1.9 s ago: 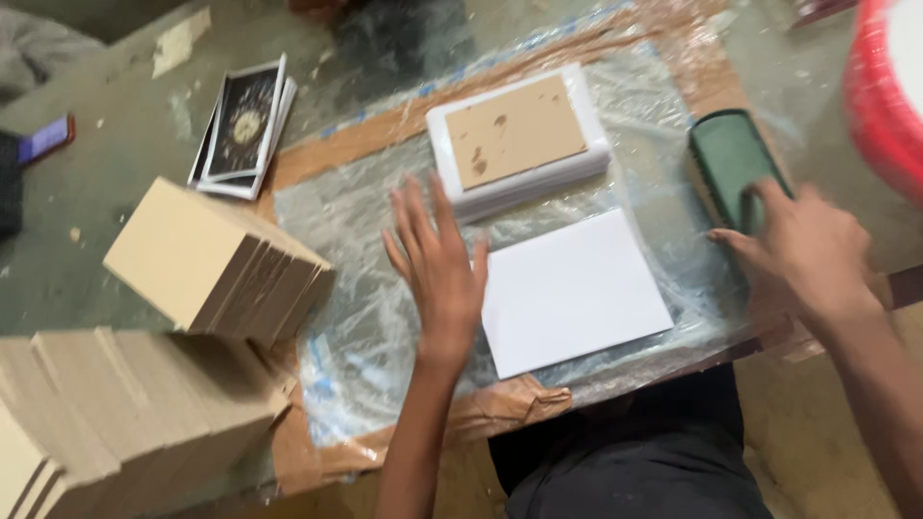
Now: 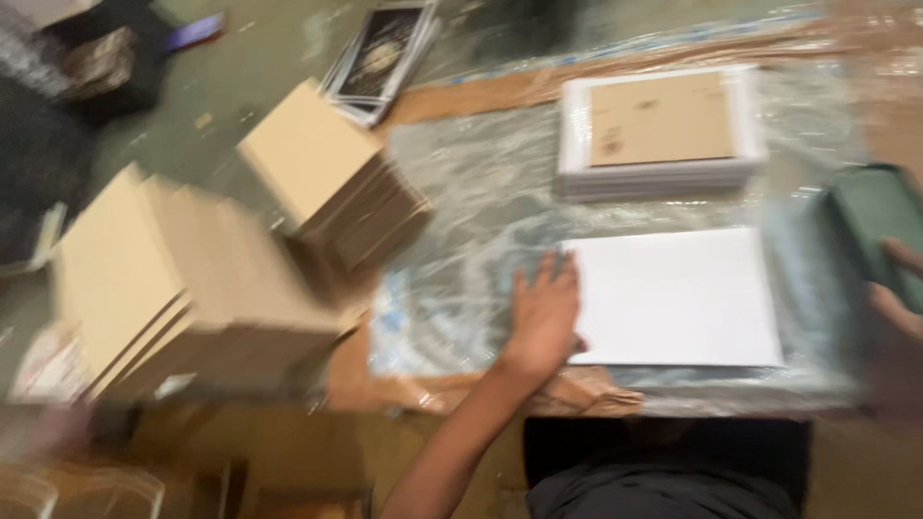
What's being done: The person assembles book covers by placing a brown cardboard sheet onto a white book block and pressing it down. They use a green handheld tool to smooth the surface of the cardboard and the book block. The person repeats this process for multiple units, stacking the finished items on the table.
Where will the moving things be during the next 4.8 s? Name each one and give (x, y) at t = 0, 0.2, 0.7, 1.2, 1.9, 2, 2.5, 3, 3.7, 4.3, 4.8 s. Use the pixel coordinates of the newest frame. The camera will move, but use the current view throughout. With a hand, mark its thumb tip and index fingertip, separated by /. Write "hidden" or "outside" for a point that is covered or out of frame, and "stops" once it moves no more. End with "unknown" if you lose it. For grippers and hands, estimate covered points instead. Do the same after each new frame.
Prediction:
green brush: (887, 238) (886, 236) outside (797, 285) (593, 249) (800, 200) outside stops
brown cardboard sheet: (310, 153) (310, 153) (310, 153) (310, 153) (310, 153) (310, 153) (297, 145) (306, 134) (687, 286) (679, 286) (675, 290)
left hand: (581, 351)/(572, 260) (576, 348)/(572, 264) (580, 349)/(574, 264) (576, 345)/(565, 285) (707, 432)/(703, 384) (520, 344)/(543, 290) (371, 127)/(354, 138) (358, 133)/(328, 145) (611, 349)/(639, 309) (618, 305)/(619, 279) (623, 322)/(604, 277)
right hand: (830, 289)/(847, 246) (870, 289)/(888, 246) (914, 273)/outside (745, 325)/(778, 262) (589, 300)/(599, 231) (769, 261)/(795, 197) (844, 327)/(856, 278) (842, 334)/(847, 291) (773, 329)/(763, 294) (764, 311)/(756, 289) (756, 317)/(771, 275)

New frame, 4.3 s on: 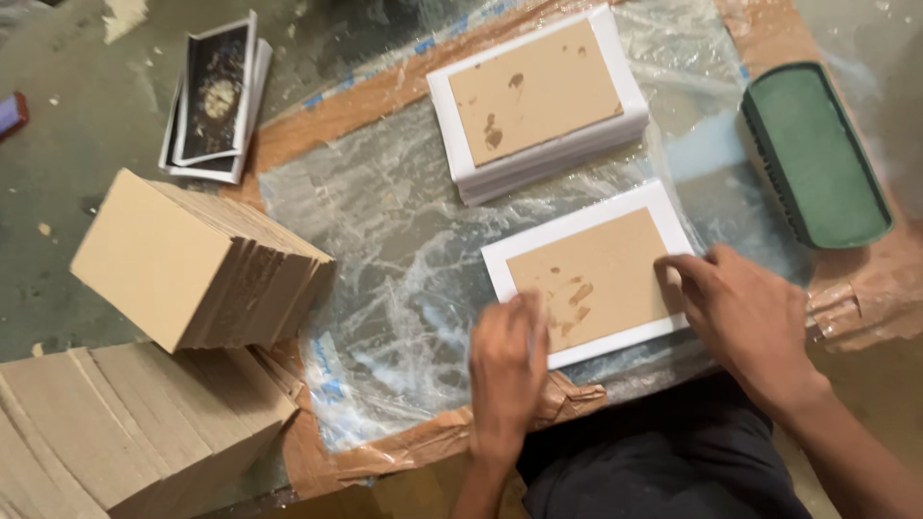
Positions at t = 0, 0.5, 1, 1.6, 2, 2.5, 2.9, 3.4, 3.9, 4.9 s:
left hand: (539, 321)/(533, 292) (549, 337)/(518, 294) (537, 333)/(515, 299) (519, 289)/(477, 257) (517, 287)/(478, 263) (519, 292)/(484, 282) (520, 286)/(492, 278) (545, 326)/(497, 295) (531, 325)/(489, 293) (524, 325)/(496, 296)
right hand: (679, 286)/(667, 264) (670, 299)/(674, 252) (683, 300)/(687, 247) (604, 323)/(598, 279) (603, 320)/(592, 270) (606, 319)/(597, 274) (607, 316)/(601, 274) stops

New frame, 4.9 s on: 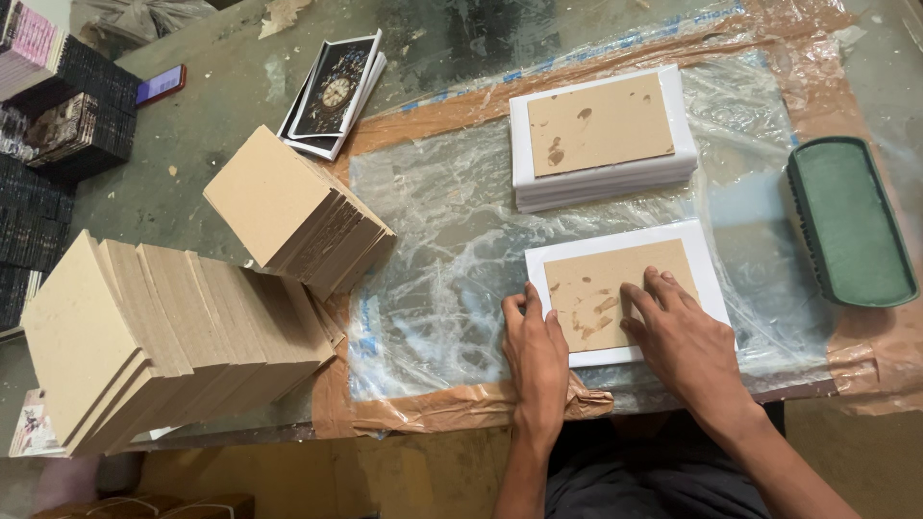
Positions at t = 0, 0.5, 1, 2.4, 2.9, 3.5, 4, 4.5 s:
green brush: (852, 221) (852, 221) (852, 221) (810, 207) (766, 274) (498, 302) (776, 204) (784, 206)
brown cardboard sheet: (623, 297) (623, 297) (620, 295) (589, 126) stops
white paper sheet: (627, 296) (624, 298) (623, 293) (591, 128) stops
left hand: (551, 315)/(530, 285) (543, 279)/(531, 281) (579, 331)/(542, 281) (557, 353)/(536, 266) (528, 349)/(527, 284) (738, 421)/(731, 373) (691, 418)/(671, 360) (364, 217)/(303, 201)
right hand: (628, 323)/(630, 287) (626, 325)/(628, 288) (621, 313)/(621, 280) (767, 227)/(822, 189) (716, 289)/(750, 233) (483, 324)/(494, 262) (757, 223)/(799, 186) (769, 240)/(795, 221)

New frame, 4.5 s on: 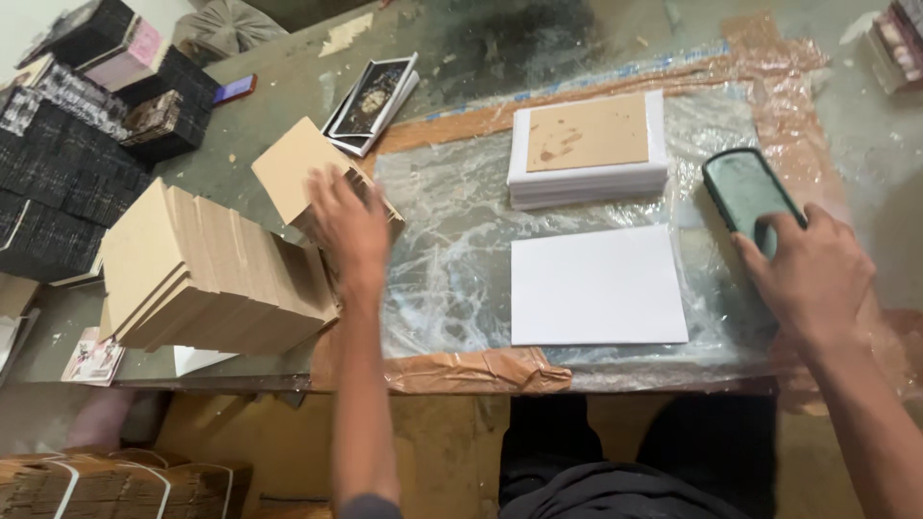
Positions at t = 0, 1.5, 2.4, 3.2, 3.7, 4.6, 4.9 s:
brown cardboard sheet: (301, 170) (593, 270) (594, 272) (595, 276) stops
left hand: (380, 184)/(330, 165) (533, 349)/(558, 305) (519, 345)/(500, 309) (548, 325)/(528, 283) (537, 315)/(526, 283) (533, 315)/(525, 283) (543, 259)/(521, 228)
right hand: (743, 240)/(768, 224) (661, 311)/(663, 290) (682, 300)/(689, 257) (661, 314)/(672, 275) (666, 326)/(682, 284) (658, 329)/(682, 291) (635, 292)/(644, 253)

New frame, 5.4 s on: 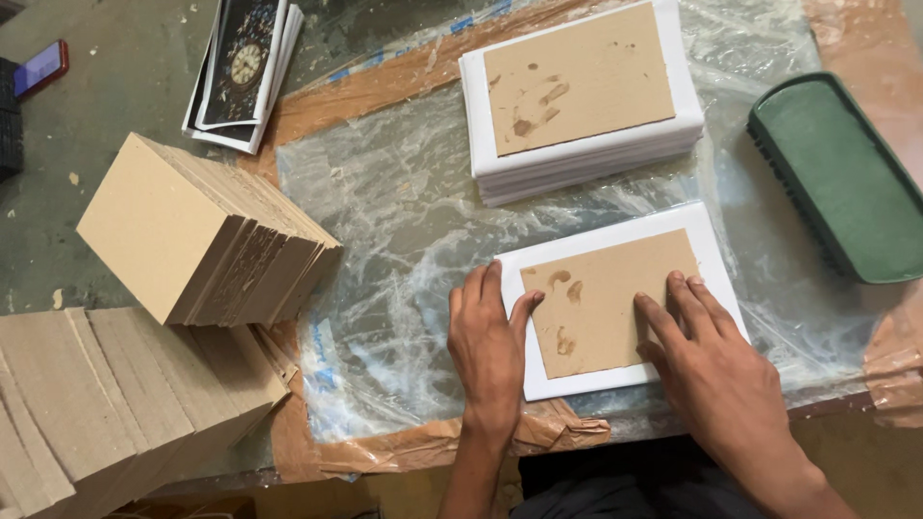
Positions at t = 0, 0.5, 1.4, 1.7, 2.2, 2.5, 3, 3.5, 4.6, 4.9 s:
green brush: (848, 177) (848, 177) (848, 177) (848, 177) (848, 177) (848, 177) (848, 177) (848, 177) (882, 242) (461, 331)
brown cardboard sheet: (617, 304) (617, 304) (617, 304) (617, 304) (616, 309) (620, 315) (572, 61) (576, 79) stops
white paper sheet: (619, 303) (619, 303) (619, 303) (618, 309) (620, 310) (625, 317) (578, 64) (578, 82) stops
white paper sheet: hidden hidden hidden hidden hidden hidden (613, 292) (613, 292) (613, 292) (478, 332)
left hand: (540, 297)/(495, 264) (542, 299)/(498, 274) (542, 319)/(504, 282) (526, 286)/(508, 279) (580, 345)/(512, 271) (573, 350)/(526, 274) (513, 101)/(496, 46) (479, 115)/(399, 44) (719, 397)/(727, 343) (849, 414)/(839, 346)
right hand: (649, 352)/(643, 296) (646, 348)/(633, 299) (640, 342)/(628, 298) (640, 340)/(628, 298) (631, 341)/(632, 289) (655, 350)/(647, 298) (833, 397)/(829, 350) (851, 393)/(855, 346) (804, 268)/(873, 174) (445, 378)/(461, 283)

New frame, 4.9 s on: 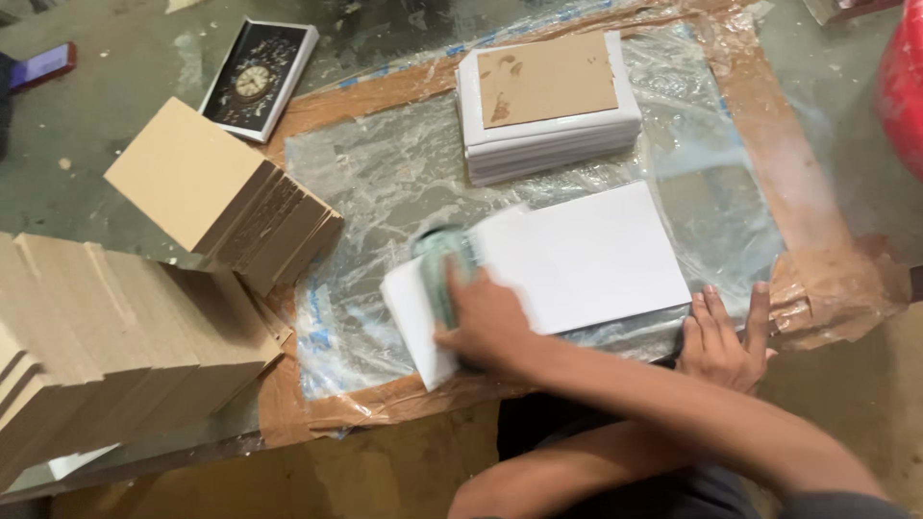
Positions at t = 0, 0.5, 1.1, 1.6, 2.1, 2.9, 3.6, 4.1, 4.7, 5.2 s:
green brush: (454, 291) (717, 187) (750, 212) (750, 212) (750, 212) (750, 212) (656, 219) (466, 262) (754, 150) (754, 150)
white paper sheet: (469, 293) (457, 293) (457, 296) (522, 244) (597, 247) (590, 262) stops
brown cardboard sheet: (183, 174) (183, 174) (183, 174) (183, 174) (183, 174) (183, 174) (183, 174) (183, 174) (187, 154) (528, 175)
left hand: (772, 346)/(755, 284) (484, 384)/(443, 360) (412, 350)/(407, 339) (450, 295)/(445, 276) (522, 295)/(482, 247) (525, 308)/(482, 269) (706, 295)/(682, 264) (682, 354)/(660, 314) (264, 142)/(220, 159) (452, 259)/(452, 222)
right hand: (438, 338)/(454, 252) (682, 209)/(710, 154) (546, 284)/(551, 252) (613, 250)/(612, 235) (679, 260)/(692, 238) (680, 275)/(710, 235) (639, 228)/(687, 164) (472, 284)/(477, 216) (703, 258)/(718, 205) (715, 259)/(700, 226)

